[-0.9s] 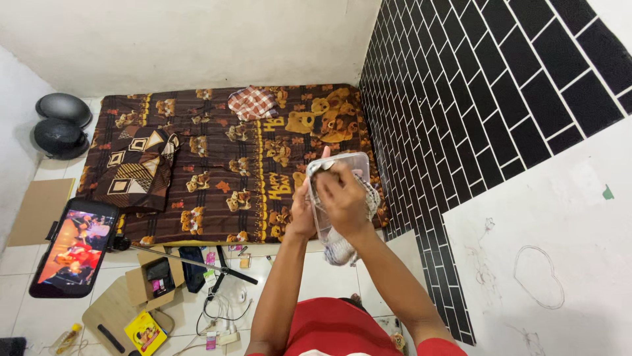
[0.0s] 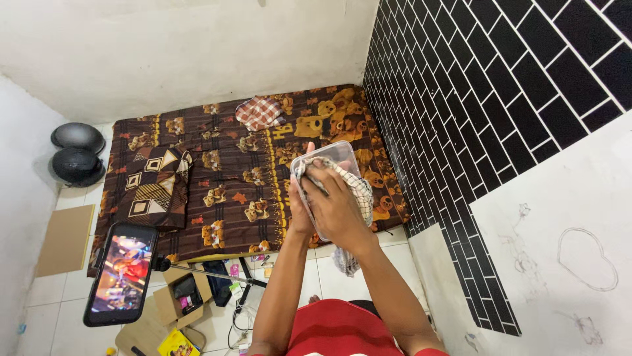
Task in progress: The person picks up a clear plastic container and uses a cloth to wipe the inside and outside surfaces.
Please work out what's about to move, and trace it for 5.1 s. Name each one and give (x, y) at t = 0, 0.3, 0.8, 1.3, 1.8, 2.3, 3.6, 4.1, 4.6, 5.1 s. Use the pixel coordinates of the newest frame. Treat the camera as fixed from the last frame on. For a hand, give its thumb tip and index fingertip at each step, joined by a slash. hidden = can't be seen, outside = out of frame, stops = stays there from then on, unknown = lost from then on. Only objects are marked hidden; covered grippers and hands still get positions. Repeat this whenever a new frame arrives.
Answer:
clear plastic container: (326, 184) (319, 177) (346, 170) (314, 167) (333, 172) (339, 173) (326, 171) (333, 174) (335, 176) (329, 173)
white checkered cloth: (352, 203) (337, 199) (327, 217) (347, 214) (360, 183) (381, 196) (357, 218) (359, 191) (370, 188) (350, 195)
left hand: (290, 176)/(310, 147) (276, 170)/(298, 136) (313, 177)/(326, 139) (276, 188)/(271, 148) (296, 186)/(304, 149) (306, 170)/(317, 141) (287, 189)/(293, 145) (295, 188)/(300, 149) (299, 192)/(306, 153) (294, 195)/(301, 147)
right hand: (313, 197)/(306, 177) (318, 220)/(314, 209) (327, 197)/(319, 178) (329, 216)/(331, 199) (340, 199)/(335, 164) (329, 217)/(311, 175) (334, 221)/(320, 200) (343, 205)/(323, 174) (334, 188)/(327, 154) (340, 197)/(338, 164)

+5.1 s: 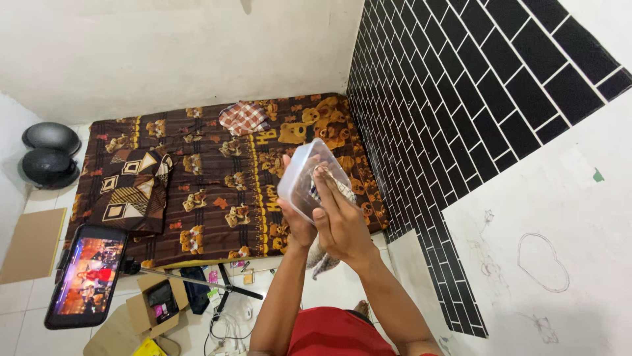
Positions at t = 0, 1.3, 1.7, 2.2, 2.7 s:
clear plastic container: (313, 181) (270, 200) (265, 229) (212, 303) outside
white checkered cloth: (333, 203) (296, 219) (306, 222) (267, 278) (289, 313)
left hand: (278, 203)/(287, 155) (236, 233)/(237, 182) (238, 261)/(236, 214) outside/(161, 318) outside
right hand: (322, 205)/(321, 173) (293, 222)/(284, 189) (274, 255)/(249, 226) (264, 331)/(239, 328) (241, 323)/(231, 325)

